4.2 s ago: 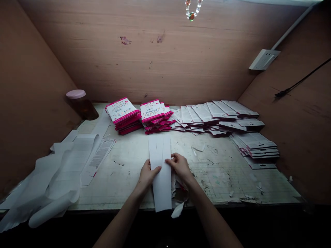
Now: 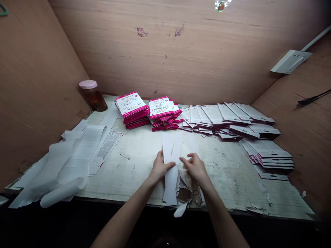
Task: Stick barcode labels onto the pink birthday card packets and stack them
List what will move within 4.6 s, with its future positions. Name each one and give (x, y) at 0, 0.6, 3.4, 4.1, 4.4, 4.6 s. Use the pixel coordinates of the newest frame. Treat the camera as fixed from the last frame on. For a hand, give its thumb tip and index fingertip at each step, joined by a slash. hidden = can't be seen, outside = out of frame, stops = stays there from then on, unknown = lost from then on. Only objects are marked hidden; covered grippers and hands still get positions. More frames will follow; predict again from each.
bunch of white paper strips: (171, 167) (161, 168) outside stops
barcode label backing sheet: (61, 174) (61, 174) (61, 174) (43, 166) (56, 179) (58, 176)
left hand: (175, 162)/(165, 151) (166, 161)/(159, 155) (69, 203)/(28, 203) outside (22, 175)/(43, 167) (36, 175)/(55, 167)
right hand: (184, 158)/(189, 157) (165, 156)/(170, 160) (128, 194)/(124, 187) (25, 178)/(41, 182) (52, 183)/(46, 172) (64, 180)/(48, 176)

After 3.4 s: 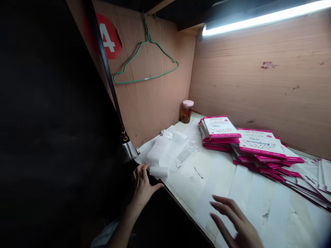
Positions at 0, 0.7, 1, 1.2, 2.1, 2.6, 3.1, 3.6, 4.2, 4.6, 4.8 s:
barcode label backing sheet: (161, 157) (170, 150) (171, 162) (171, 160) (182, 157) (181, 161) (181, 162) (182, 158) (179, 160) stops
barcode label: hidden hidden hidden hidden (152, 189) (151, 198) (153, 198) stops
left hand: (162, 181)/(149, 165) (150, 140)/(152, 136) (173, 152)/(175, 152) (176, 155)/(179, 155) (181, 150)/(180, 148) (184, 156)/(184, 154) (185, 157)/(183, 154) (184, 152)/(183, 152) (183, 154)/(183, 153) (186, 158)/(186, 156) (187, 158)/(186, 156)
right hand: (215, 218)/(212, 207) (175, 155)/(174, 160) (181, 166)/(181, 157) (184, 167)/(180, 160) (161, 187)/(170, 176) (193, 171)/(189, 166) (194, 171)/(192, 173) (164, 181)/(169, 180) (189, 169)/(188, 163) (191, 169)/(190, 167) (192, 170)/(190, 170)

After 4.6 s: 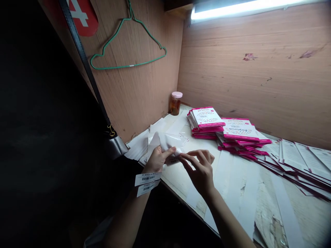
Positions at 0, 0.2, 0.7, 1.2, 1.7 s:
barcode label backing sheet: (170, 150) (170, 149) (170, 143) (171, 145) (169, 147)
barcode label: (148, 187) (148, 188) (150, 179) (147, 185) (149, 185)
barcode label: (148, 178) (149, 179) (148, 168) (147, 174) (149, 175)
left hand: (178, 147)/(177, 146) (179, 147)/(177, 146) (169, 137)/(169, 137) (176, 144)/(176, 142) (175, 144)/(174, 143)
right hand: (183, 157)/(182, 155) (184, 158)/(182, 158) (149, 198)/(156, 199) (181, 154)/(180, 151) (183, 157)/(179, 156)

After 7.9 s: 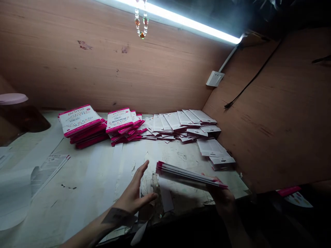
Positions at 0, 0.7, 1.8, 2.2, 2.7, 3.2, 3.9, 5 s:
barcode label: (118, 218) (152, 205) (164, 195) (163, 194) (126, 192) hidden hidden hidden
bundle of pink birthday card packets: (190, 177) (199, 191) (199, 180) (200, 184) (166, 168) (161, 163) (158, 164) (161, 163)
single birthday card packet: (213, 148) (217, 149) (229, 178) (218, 178) stops
left hand: (156, 191)/(150, 162) (182, 187)/(179, 185) (183, 177)/(182, 176) (183, 180)/(182, 177) (152, 171)/(143, 154) (151, 182)/(155, 169) (151, 181)/(158, 166) (154, 181)/(157, 163)
right hand: (207, 185)/(203, 177) (208, 154)/(204, 149) (224, 188)/(224, 179) (220, 193)/(217, 180) (180, 162)/(181, 157) (167, 157)/(170, 155) unknown

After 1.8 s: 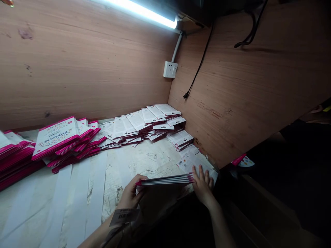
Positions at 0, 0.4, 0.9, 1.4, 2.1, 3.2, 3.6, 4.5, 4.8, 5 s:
single white paper strip: (132, 209) (132, 209) (132, 209) (132, 209) hidden (131, 205) (123, 199) (123, 176) (120, 176) (114, 188)
barcode label: (125, 217) (124, 216) (67, 239) hidden hidden hidden hidden hidden hidden hidden
bundle of pink birthday card packets: (165, 182) (166, 186) (126, 182) (126, 175) (123, 177) (127, 174) (128, 174) (124, 176) (123, 176) (122, 178)
single birthday card packet: (197, 165) (185, 169) stops
left hand: (147, 185)/(148, 183) (149, 189)/(148, 185) (106, 194)/(95, 175) (115, 203)/(119, 185) (115, 201)/(123, 179) (120, 199)/(124, 175) (120, 198)/(124, 176) (119, 200)/(122, 175) (118, 200)/(122, 180) (119, 194)/(123, 185)
right hand: (193, 177)/(193, 167) (184, 189)/(182, 175) (141, 170)/(144, 162) (134, 165)/(137, 162) unknown

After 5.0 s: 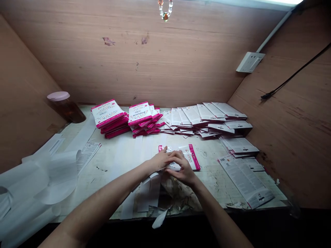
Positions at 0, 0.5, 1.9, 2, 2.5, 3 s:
single white paper strip: (174, 163) (179, 165) (180, 160) (179, 158) hidden hidden
bundle of pink birthday card packets: (179, 158) (178, 157) (178, 160) (177, 158) (169, 138) hidden
left hand: (172, 170)/(175, 165) (171, 173)/(175, 161) (176, 167)/(174, 152) (177, 160)/(173, 147) (157, 129)/(158, 125) unknown
right hand: (168, 165)/(167, 163) (179, 160)/(180, 163) (182, 167)/(188, 156) (182, 169)/(188, 157) (192, 166)/(198, 155) (198, 165)/(200, 158)

